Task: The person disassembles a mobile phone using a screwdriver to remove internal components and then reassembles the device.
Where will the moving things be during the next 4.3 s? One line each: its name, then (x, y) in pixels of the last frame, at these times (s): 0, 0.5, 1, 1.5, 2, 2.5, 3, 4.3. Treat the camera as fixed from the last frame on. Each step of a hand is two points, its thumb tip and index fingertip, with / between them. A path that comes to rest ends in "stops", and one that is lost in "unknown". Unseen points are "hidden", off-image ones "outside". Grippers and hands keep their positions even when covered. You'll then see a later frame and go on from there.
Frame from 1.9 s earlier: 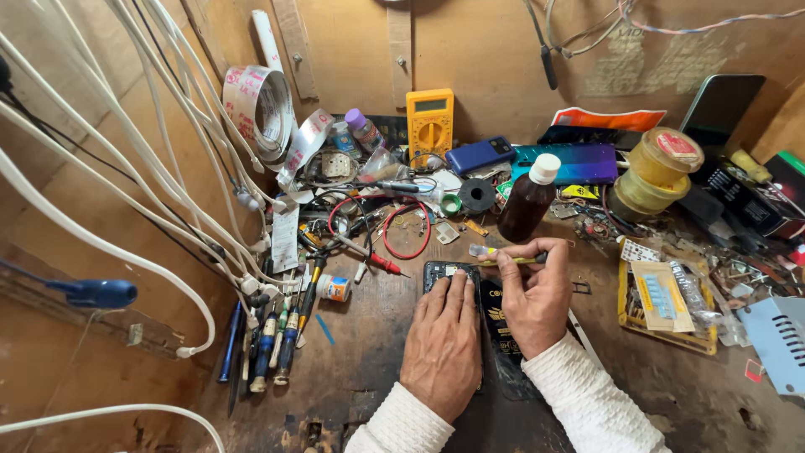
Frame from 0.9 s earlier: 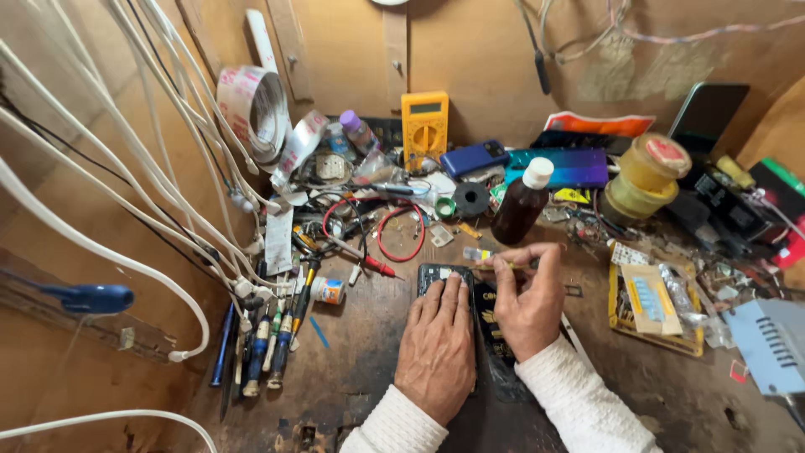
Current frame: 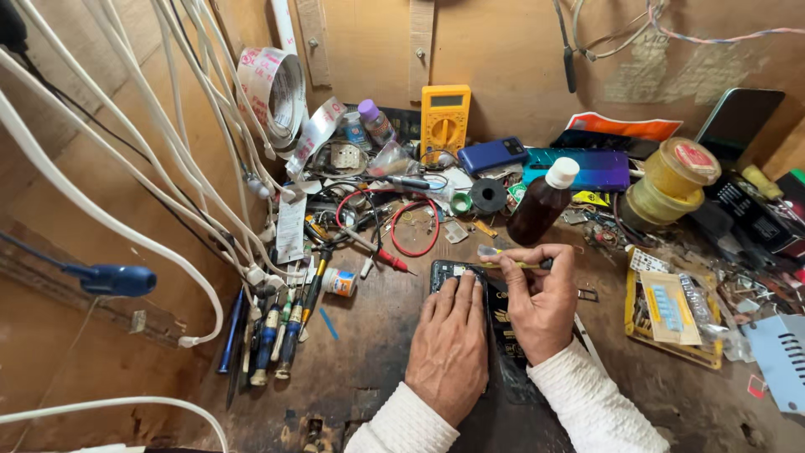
yellow precision screwdriver with black cap: (519, 266) (518, 269) (515, 267) (510, 268) (518, 273) (663, 236) (625, 271) (512, 255)
left hand: (480, 328)/(473, 280) (480, 330)/(472, 281) (479, 329)/(472, 278) (481, 331)/(473, 280) (477, 331)/(472, 289) (480, 334)/(475, 290) (475, 350)/(469, 300) (478, 329)/(472, 288)
right hand: (507, 259)/(531, 259) (503, 261)/(526, 264) (502, 260)/(526, 262) (501, 262)/(525, 266) (505, 264)/(529, 265) (649, 228)/(692, 205) (603, 282)/(620, 272) (495, 259)/(509, 254)

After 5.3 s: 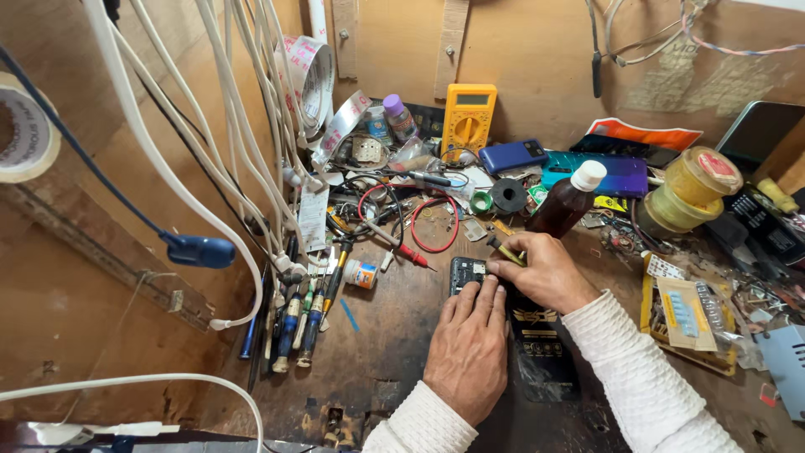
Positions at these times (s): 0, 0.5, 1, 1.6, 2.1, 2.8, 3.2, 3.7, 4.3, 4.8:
yellow precision screwdriver with black cap: (511, 255) (517, 227) (525, 246) (517, 253) (508, 250) (505, 244) (509, 237) (541, 231) (521, 291) (533, 288)
left hand: (502, 329)/(494, 284) (499, 330)/(492, 286) (497, 332)/(492, 287) (498, 331)/(492, 286) (497, 331)/(492, 284) (497, 332)/(492, 285) (498, 330)/(493, 286) (500, 330)/(493, 285) (480, 297)/(446, 286) (477, 269)/(477, 244)
right hand: (491, 265)/(501, 256) (515, 238)/(508, 234) (513, 252)/(537, 220) (510, 256)/(527, 226) (495, 249)/(519, 229) (488, 243)/(506, 221) (490, 240)/(506, 219) (529, 219)/(549, 202) (484, 301)/(517, 297) (499, 289)/(511, 276)

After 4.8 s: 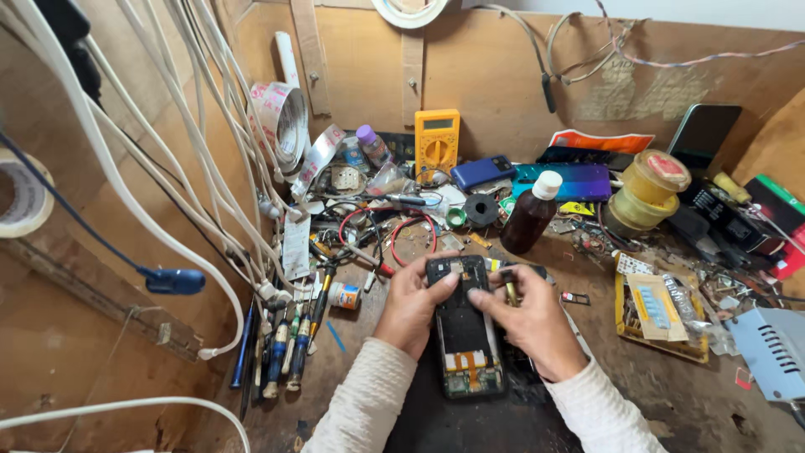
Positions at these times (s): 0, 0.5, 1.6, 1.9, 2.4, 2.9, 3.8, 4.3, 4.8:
yellow precision screwdriver with black cap: (511, 291) (538, 235) (488, 248) (487, 243) (486, 244) (493, 241) (547, 286) (530, 304) (519, 312)
left hand: (456, 277)/(455, 254) (459, 280)/(460, 253) (457, 281)/(458, 260) (459, 282)/(461, 259) (458, 283)/(460, 260) (457, 282)/(458, 261) (413, 262)/(435, 271) (413, 263)/(454, 258) (407, 258)/(455, 256)
right hand: (479, 295)/(491, 282) (521, 243)/(519, 233) (476, 254)/(495, 228) (472, 250)/(490, 226) (473, 253)/(484, 229) (478, 245)/(495, 221) (538, 280)/(550, 264) (508, 301)/(516, 306) (489, 310)/(493, 328)

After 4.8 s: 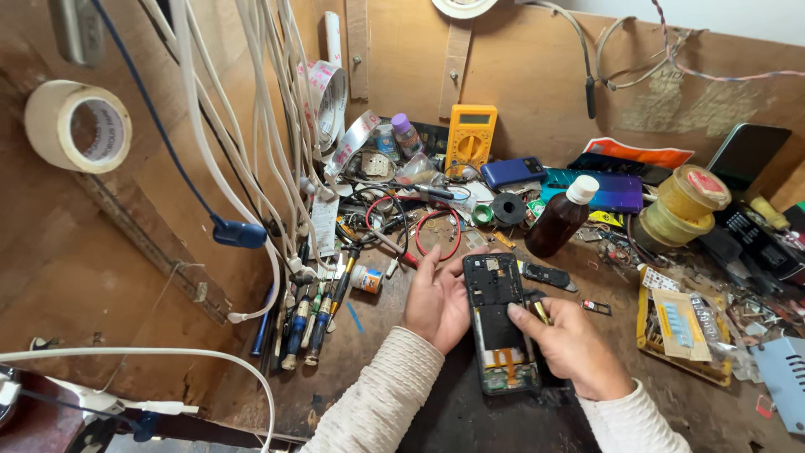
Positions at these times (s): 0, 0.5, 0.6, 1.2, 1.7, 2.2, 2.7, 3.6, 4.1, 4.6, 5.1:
black smartphone with back cover removed: (501, 322) (510, 317) (511, 316) (518, 311) (532, 306) (518, 305) (514, 314) (519, 316) (518, 315) (520, 316) (514, 313)
yellow precision screwdriver with black cap: (541, 312) (539, 308) (539, 308) (536, 305) (562, 310) (589, 315) (566, 318) (579, 306) (605, 350) (586, 314) (555, 355)
left hand: (435, 247)/(483, 250) (446, 246)/(490, 248) (451, 256)/(492, 246) (512, 294)/(491, 252) (484, 259)/(494, 273) (471, 260)/(483, 263) (454, 257)/(482, 250) (468, 261)/(486, 250) stops
right hand: (511, 307)/(512, 325) (523, 302)/(525, 326) (524, 302)/(525, 326) (530, 304)/(519, 329) (527, 306)/(496, 311) (573, 295)/(544, 312) (526, 329)/(531, 303) (555, 290)/(549, 312) (582, 339)/(561, 321) (559, 303)/(551, 265) (548, 355)/(535, 316)

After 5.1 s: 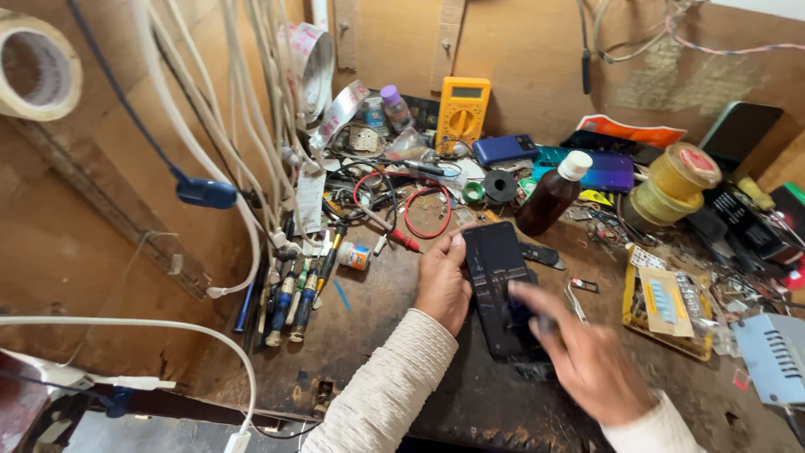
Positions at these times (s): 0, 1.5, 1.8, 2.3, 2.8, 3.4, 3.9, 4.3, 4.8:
black smartphone with back cover removed: (503, 289) (504, 271) (502, 274) (505, 274) (503, 274) (505, 273) (501, 269) stops
yellow precision screwdriver with black cap: (543, 330) (558, 286) (529, 309) (527, 321) (563, 309) (603, 322) (566, 300) (554, 297) (559, 297)
left hand: (456, 235)/(476, 226) (471, 222)/(487, 216) (468, 222)/(485, 215) (470, 222)/(487, 216) (461, 215)/(476, 220) (471, 217)/(487, 215) (461, 216)/(476, 209) stops
right hand: (536, 330)/(524, 292) (547, 291)/(539, 247) (527, 307)/(507, 264) (527, 321)/(503, 284) (551, 300)/(535, 274) (575, 297)/(566, 290) (541, 276)/(543, 254) (535, 272)/(534, 254) (536, 271)/(534, 253)

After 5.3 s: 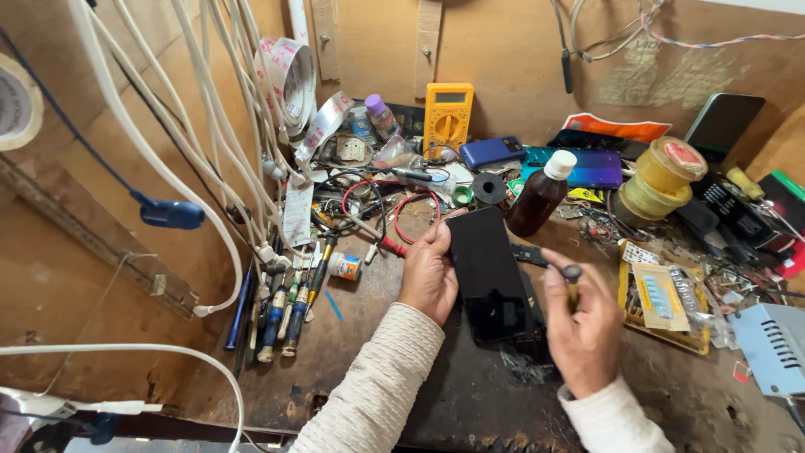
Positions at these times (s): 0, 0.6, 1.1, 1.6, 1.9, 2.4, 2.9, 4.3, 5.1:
black smartphone with back cover removed: (489, 274) (493, 277) (493, 276) (492, 278) (489, 276) (489, 278) (491, 279) (468, 276) (489, 283)
yellow precision screwdriver with black cap: (572, 286) (531, 373) (562, 300) (547, 291) (545, 368) (543, 345) (541, 289) (499, 364) (553, 292)
left hand: (443, 222)/(465, 211) (446, 222)/(466, 212) (445, 221)/(466, 211) (446, 222)/(466, 213) (445, 222)/(465, 214) (445, 222)/(467, 213) (446, 224)/(466, 216) (417, 218)/(478, 211) (434, 215)/(488, 211)
right hand: (550, 271)/(547, 254) (543, 373)/(504, 335) (554, 296)/(536, 262) (543, 300)/(526, 254) (528, 351)/(507, 319) (537, 334)/(515, 293) (535, 294)/(531, 254) (472, 336)/(495, 309) (513, 287)/(507, 299)

